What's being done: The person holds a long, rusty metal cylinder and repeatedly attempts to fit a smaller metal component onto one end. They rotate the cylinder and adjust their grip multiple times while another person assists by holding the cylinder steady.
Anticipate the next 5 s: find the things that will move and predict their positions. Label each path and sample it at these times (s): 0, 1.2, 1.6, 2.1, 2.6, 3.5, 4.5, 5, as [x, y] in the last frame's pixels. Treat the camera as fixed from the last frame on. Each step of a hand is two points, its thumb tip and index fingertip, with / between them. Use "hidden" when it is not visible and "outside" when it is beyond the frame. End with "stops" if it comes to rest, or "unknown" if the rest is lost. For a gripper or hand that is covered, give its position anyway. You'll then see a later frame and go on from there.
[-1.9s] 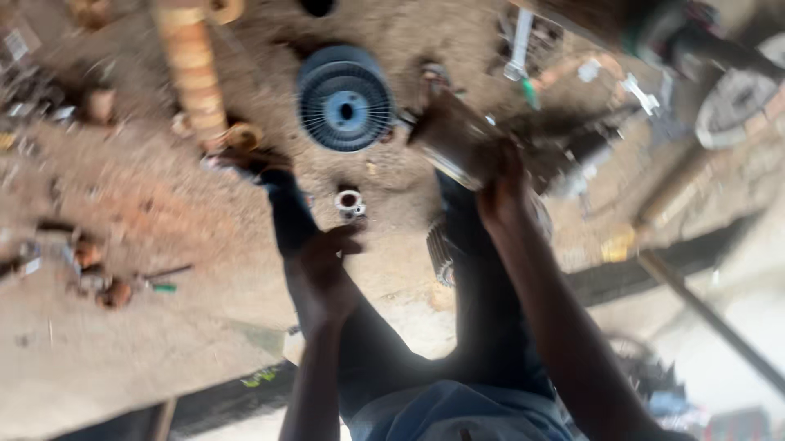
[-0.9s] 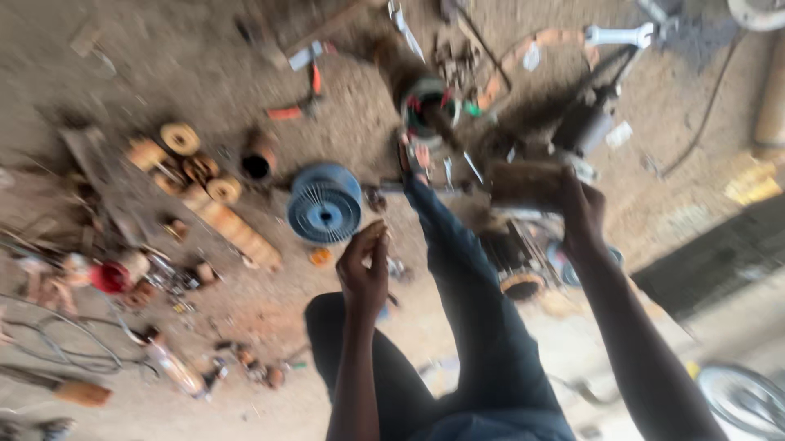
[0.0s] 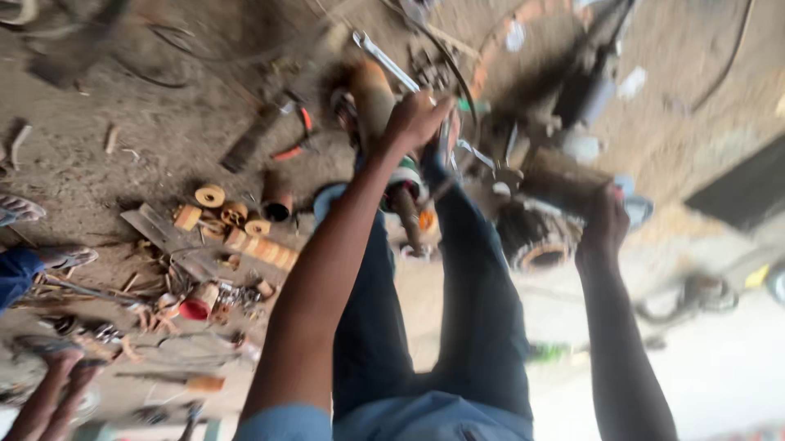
short rusty metal end housing: [564, 185] [546, 149] [555, 171] [546, 190] [543, 174] [553, 342] outside [24, 349]
long dark power cable: [456, 80] [607, 234] [576, 256] [589, 228] outside outside outside [169, 440]
left hand: [451, 100]/[442, 116] [550, 207]/[527, 197] [513, 135]/[501, 144] [628, 133]/[568, 158] [716, 267]/[717, 247] outside unknown
right hand: [611, 189]/[595, 186] [599, 165]/[550, 154] [607, 199]/[564, 177] [533, 200]/[522, 198] [582, 190]/[552, 178] [632, 383]/[589, 307] outside/[61, 383] [72, 387]/[79, 322]

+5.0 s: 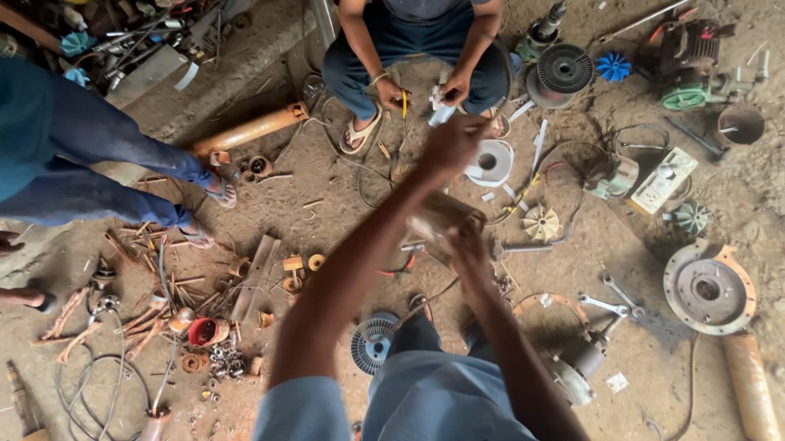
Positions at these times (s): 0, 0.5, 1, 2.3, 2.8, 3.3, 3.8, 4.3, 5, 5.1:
short rusty metal end housing: [442, 218] [575, 284] [591, 311] [524, 303] [510, 298] [510, 293] [500, 291] [477, 279] [469, 279] [468, 287]
long dark power cable: [435, 296] [465, 215] [459, 334] [426, 309] [430, 320] [447, 318] [371, 292] [367, 278] [362, 276] [361, 280]
left hand: [493, 134]/[490, 141] [407, 231]/[412, 229] [403, 319]/[400, 314] [405, 312]/[402, 302] [412, 326]/[406, 318] [419, 321]/[430, 317] [444, 315]/[448, 310] [462, 274]/[451, 281] [460, 275]/[456, 270] [459, 276]/[458, 271]
right hand: [450, 239]/[452, 227] [634, 282]/[612, 292] [654, 314]/[630, 302] [537, 297]/[541, 298] [528, 276]/[528, 287] [555, 268]/[537, 283] [528, 265]/[527, 284] [515, 267]/[512, 285] [510, 293]/[515, 274] [506, 295]/[503, 283]

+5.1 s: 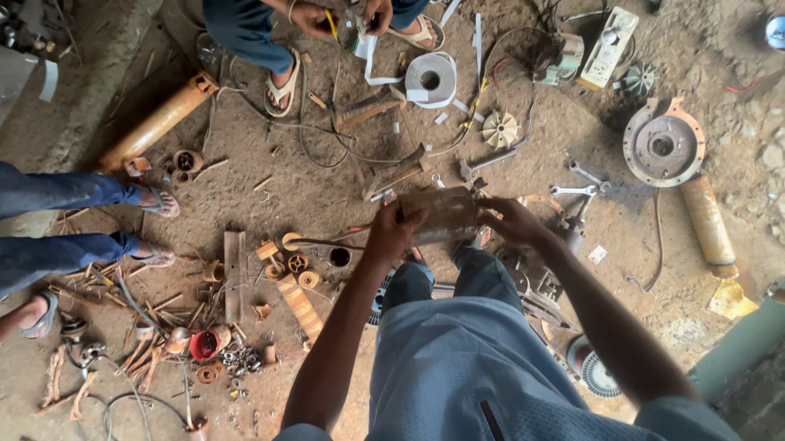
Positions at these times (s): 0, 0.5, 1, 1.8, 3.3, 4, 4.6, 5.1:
short rusty metal end housing: [439, 214] [428, 217] [418, 211] [418, 178] [437, 177] [489, 193] [445, 209] [438, 213]
long dark power cable: [331, 243] [324, 249] [315, 246] [331, 217] [629, 209] [525, 192] [489, 217] [488, 225]
left hand: [427, 208]/[424, 203] [403, 209]/[408, 207] [391, 208]/[395, 209] [449, 220]/[380, 164] [454, 194]/[423, 158] [497, 218]/[469, 178] [460, 224]/[427, 197] [457, 219]/[418, 201]
right hand: [478, 209]/[472, 198] [472, 216]/[465, 210] [476, 183]/[461, 182] [452, 120]/[445, 128] [668, 69]/[666, 61] [511, 191]/[511, 179] [487, 211]/[475, 208] [501, 217]/[500, 221]

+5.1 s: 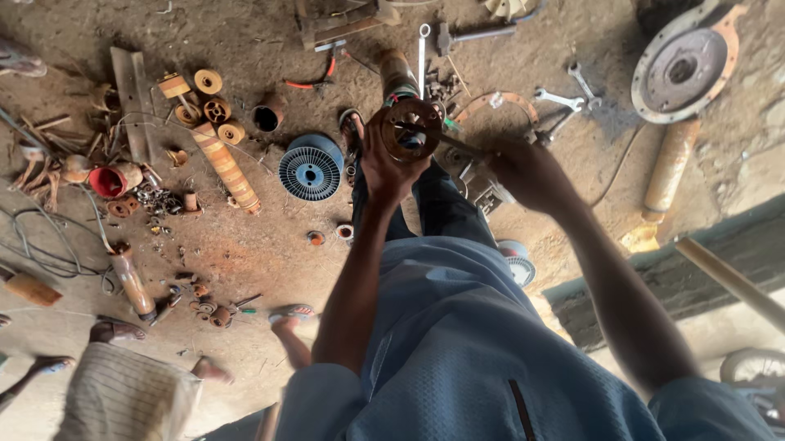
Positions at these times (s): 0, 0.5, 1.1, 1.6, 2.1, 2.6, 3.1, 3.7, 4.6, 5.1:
short rusty metal end housing: [410, 129] [437, 154] [430, 155] [431, 152] [433, 139] [430, 139] [430, 136] [435, 140] [434, 118] [434, 126]
long rusty cylindrical pump motor: [396, 76] [396, 76] [396, 76] [396, 76] [396, 76] [396, 76] [396, 76] [396, 76] [423, 77] [421, 79]
long dark power cable: [464, 147] [458, 116] [450, 77] stops
left hand: [432, 143]/[386, 105] [428, 181]/[436, 122] [384, 145]/[375, 128] [397, 131]/[398, 120] [406, 127]/[400, 119] [401, 139]/[410, 146] [412, 125]/[427, 146] [414, 123]/[431, 139] [414, 113]/[427, 126] [419, 116]/[424, 133]
right hand: [489, 158]/[485, 161] [433, 188]/[426, 127] [429, 187]/[465, 140] [423, 186]/[468, 157] [420, 164]/[462, 142] [413, 161]/[454, 133] [420, 156]/[453, 135] [473, 123]/[456, 117] [461, 118]/[451, 114] [440, 121]/[455, 109]

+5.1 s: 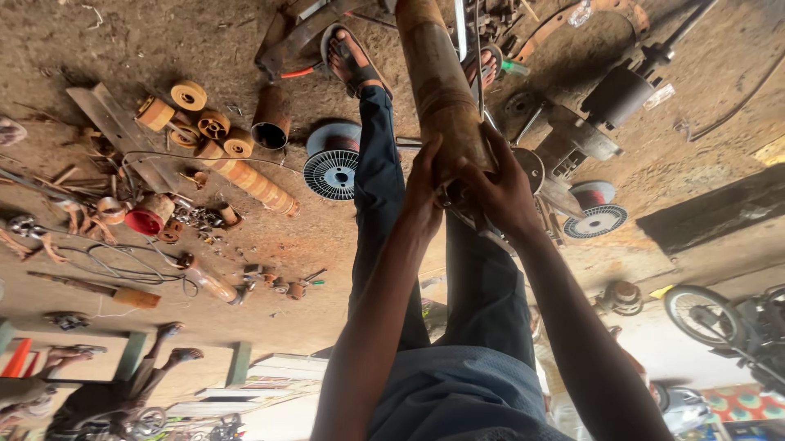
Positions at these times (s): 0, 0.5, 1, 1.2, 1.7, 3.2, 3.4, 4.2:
short rusty metal end housing: [457, 149] [458, 148] [460, 151] [460, 154] [452, 155] [472, 162] [478, 178] [449, 202]
long rusty cylindrical pump motor: [432, 55] [430, 60] [437, 65] [434, 63] [428, 70] [445, 68] [447, 78] [437, 96]
left hand: [433, 138]/[448, 142] [437, 132]/[452, 139] [414, 135]/[430, 137] [418, 135]/[431, 135] [418, 147]/[431, 143] [455, 151]/[475, 151] [459, 170]/[475, 168] [443, 137]/[461, 148]
right hand: [461, 163]/[486, 121] [467, 153]/[480, 118] [507, 124]/[474, 112] [508, 126]/[477, 114] [501, 129]/[466, 121] [496, 154]/[479, 175] [495, 211]/[491, 202] [447, 223]/[463, 197]

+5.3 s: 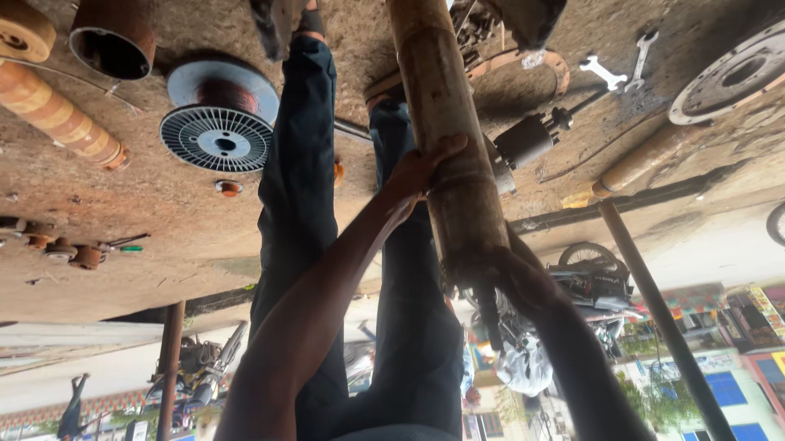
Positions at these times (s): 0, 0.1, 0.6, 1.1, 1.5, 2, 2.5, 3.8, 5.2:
short rusty metal end housing: [470, 227] [470, 217] [478, 228] [476, 215] [478, 227] [483, 213] [477, 210] [491, 190] [541, 170]
long rusty cylindrical pump motor: [433, 86] [430, 78] [434, 80] [436, 69] [444, 83] [454, 82] [459, 81] [506, 93] [602, 97]
left hand: [456, 142]/[451, 156] [456, 143]/[453, 157] [461, 136]/[453, 156] [466, 135]/[457, 158] [452, 142]/[470, 142] [464, 192]/[479, 186] [456, 182]/[469, 173] [457, 173]/[480, 165] [501, 150]/[493, 140]
right hand: [490, 246]/[474, 217] [492, 244]/[473, 216] [509, 257]/[487, 229] [501, 238]/[477, 218] [501, 231]/[487, 201] [508, 229]/[506, 178] [507, 211]/[506, 165] [551, 174]/[520, 146] [604, 200]/[582, 153]

